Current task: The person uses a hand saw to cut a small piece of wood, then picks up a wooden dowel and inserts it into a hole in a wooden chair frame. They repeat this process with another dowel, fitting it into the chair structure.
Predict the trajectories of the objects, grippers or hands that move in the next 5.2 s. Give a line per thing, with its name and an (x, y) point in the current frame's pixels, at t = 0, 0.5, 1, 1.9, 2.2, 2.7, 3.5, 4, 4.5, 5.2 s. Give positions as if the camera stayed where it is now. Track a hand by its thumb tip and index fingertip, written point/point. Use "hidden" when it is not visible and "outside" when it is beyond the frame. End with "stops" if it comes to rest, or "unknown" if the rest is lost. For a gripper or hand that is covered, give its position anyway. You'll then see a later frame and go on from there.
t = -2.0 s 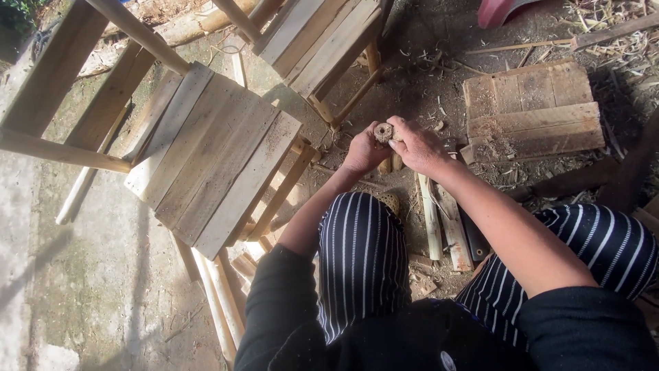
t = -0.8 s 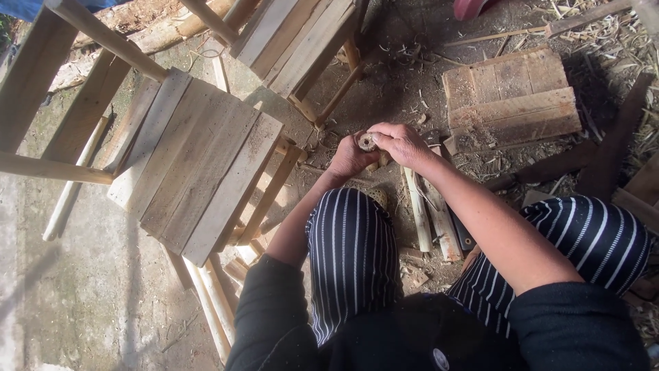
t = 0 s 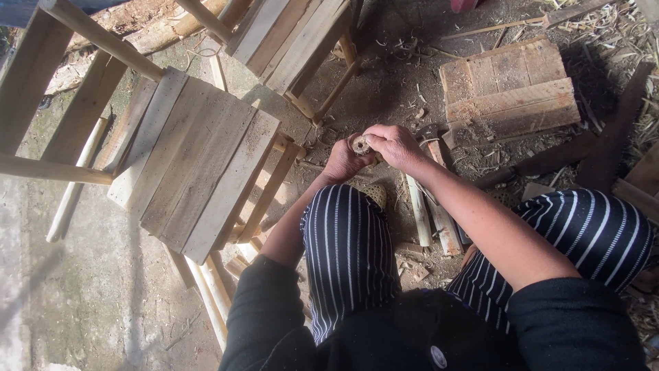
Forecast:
pair of short wooden dowels: (366, 153) (367, 153) (369, 152) (367, 155) (366, 154) (377, 97) (375, 106) (369, 114) (354, 99) (347, 92)
left hand: (381, 160)/(371, 150) (382, 161)/(374, 151) (384, 161)/(376, 147) (384, 162)/(376, 148) (383, 163)/(378, 150) (351, 74)/(353, 41) (335, 47)/(337, 50) (330, 56)/(340, 49) (295, 41)/(328, 40) (293, 46)/(309, 45)
right hand: (366, 138)/(361, 138) (371, 140)/(366, 142) (372, 140)/(367, 140) (372, 143)/(365, 140) (370, 144)/(363, 138) (438, 66)/(433, 44) (410, 179)/(407, 160) (409, 182)/(401, 166) (408, 150)/(408, 141) (392, 163)/(406, 133)

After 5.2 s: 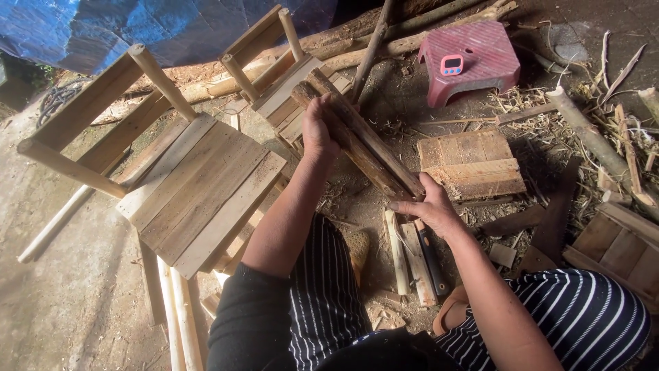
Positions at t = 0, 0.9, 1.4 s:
pair of short wooden dowels: (359, 138) (379, 153) (411, 169)
left hand: (326, 97)/(337, 100) (381, 120)/(381, 105) (431, 135)/(427, 129)
right hand: (388, 200)/(401, 179) (390, 218)/(394, 189) (395, 208)/(402, 185)

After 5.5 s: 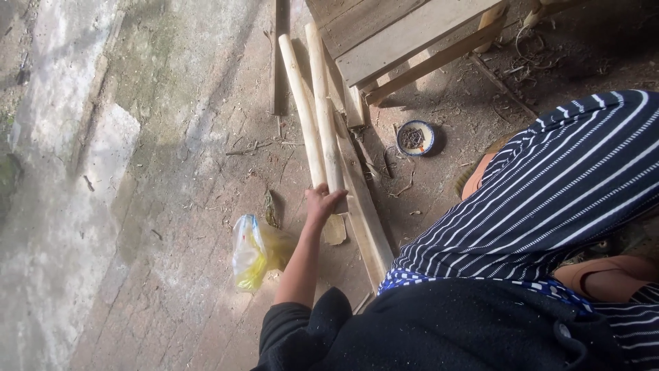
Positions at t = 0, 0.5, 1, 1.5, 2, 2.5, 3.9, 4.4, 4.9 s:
pair of short wooden dowels: hidden outside outside outside outside outside outside outside (650, 245)
long pale wooden pole: (306, 124) (334, 187) (331, 200) (331, 205) (322, 184) (205, 36) (240, 31) outside outside
long pale wooden pole: (323, 115) (358, 187) (363, 202) stops
left hand: (348, 193)/(338, 192) (388, 274)/(373, 273) (380, 250)/(357, 237) (335, 187)/(324, 190) (322, 169)/(309, 162) (247, 52)/(214, 26) (228, 13)/(223, 6) unknown

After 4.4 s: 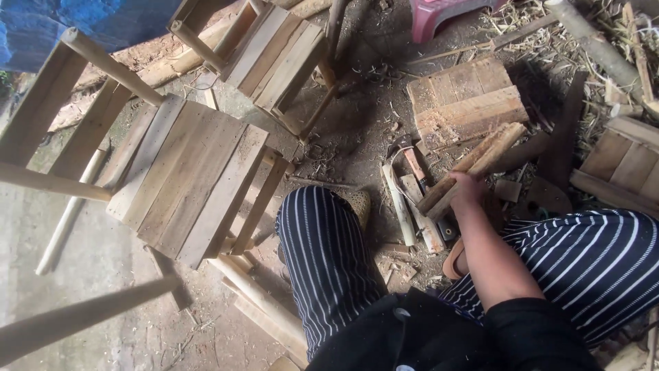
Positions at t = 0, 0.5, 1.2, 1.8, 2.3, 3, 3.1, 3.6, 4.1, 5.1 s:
pair of short wooden dowels: (472, 169) (471, 191) (493, 177) (421, 125) (376, 111) (382, 135) (383, 136) (383, 132) (365, 131) (324, 139)
long pale wooden pole: (106, 224) (179, 140) (341, 67) (360, 49) (324, 38) (274, 53) (262, 58) (248, 72) (254, 75) (252, 76)
right hand: (449, 173)/(474, 175) (457, 191)/(471, 202) (477, 193)/(489, 179) (410, 152)/(417, 139) (372, 136)/(381, 124) (373, 154)/(381, 139) (374, 153)/(381, 139) (374, 152)/(382, 139) (356, 151)/(363, 138) (330, 158)/(330, 142)

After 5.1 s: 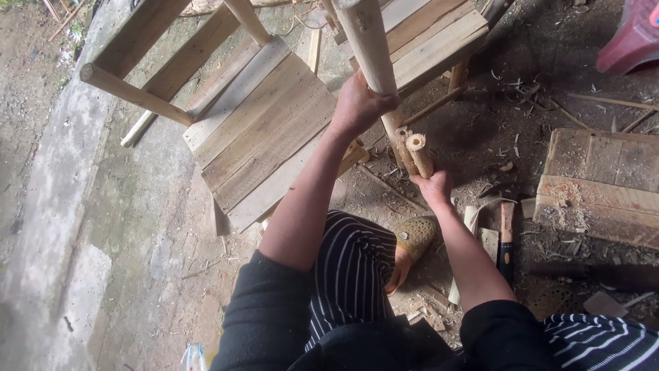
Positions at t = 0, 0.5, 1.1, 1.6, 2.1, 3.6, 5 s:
pair of short wooden dowels: (415, 155) (411, 155) (425, 155) (432, 163) (434, 165) (423, 193) (411, 222)
long pale wooden pole: (378, 74) (377, 73) (386, 76) (415, 84) (414, 81) (413, 85) (464, 87)
left hand: (396, 105)/(386, 80) (394, 103)/(389, 84) (401, 107)/(394, 83) (423, 116)/(415, 87) (421, 120)/(415, 92) (427, 115)/(417, 85) (468, 116)/(448, 90)
right hand: (412, 177)/(419, 159) (407, 180)/(417, 167) (417, 179)/(425, 163) (422, 180)/(430, 168) (421, 173)/(431, 163) (425, 181)/(430, 158) (396, 196)/(412, 167)

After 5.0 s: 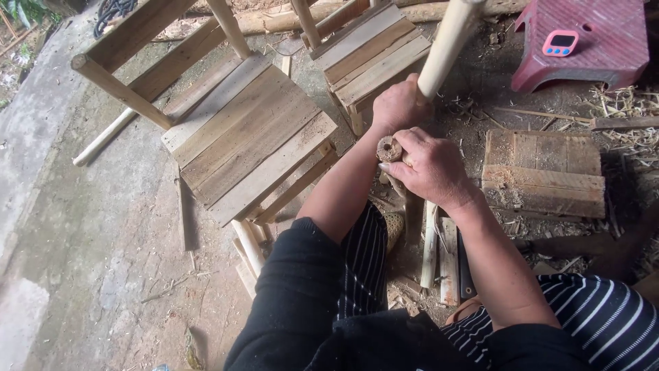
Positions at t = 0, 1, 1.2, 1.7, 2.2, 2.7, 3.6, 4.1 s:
pair of short wooden dowels: (402, 170) (465, 195) (463, 200) (462, 205) (527, 227) stops
long pale wooden pole: (427, 88) (419, 84) (432, 88) (529, 156) (555, 123) (575, 111) (604, 125) (596, 126)
left hand: (432, 109)/(415, 91) (420, 107)/(414, 90) (432, 112)/(427, 91) (495, 166)/(509, 145) (534, 149)/(540, 121) (558, 134)/(549, 112) (462, 364)/outside (510, 363)/(524, 367)
right hand: (383, 167)/(395, 140) (499, 191)/(503, 187) (504, 200)/(502, 204) (489, 209)/(498, 224) (604, 154)/(623, 147) (566, 111)/(592, 100) (592, 126)/(603, 106) (580, 131)/(586, 118)

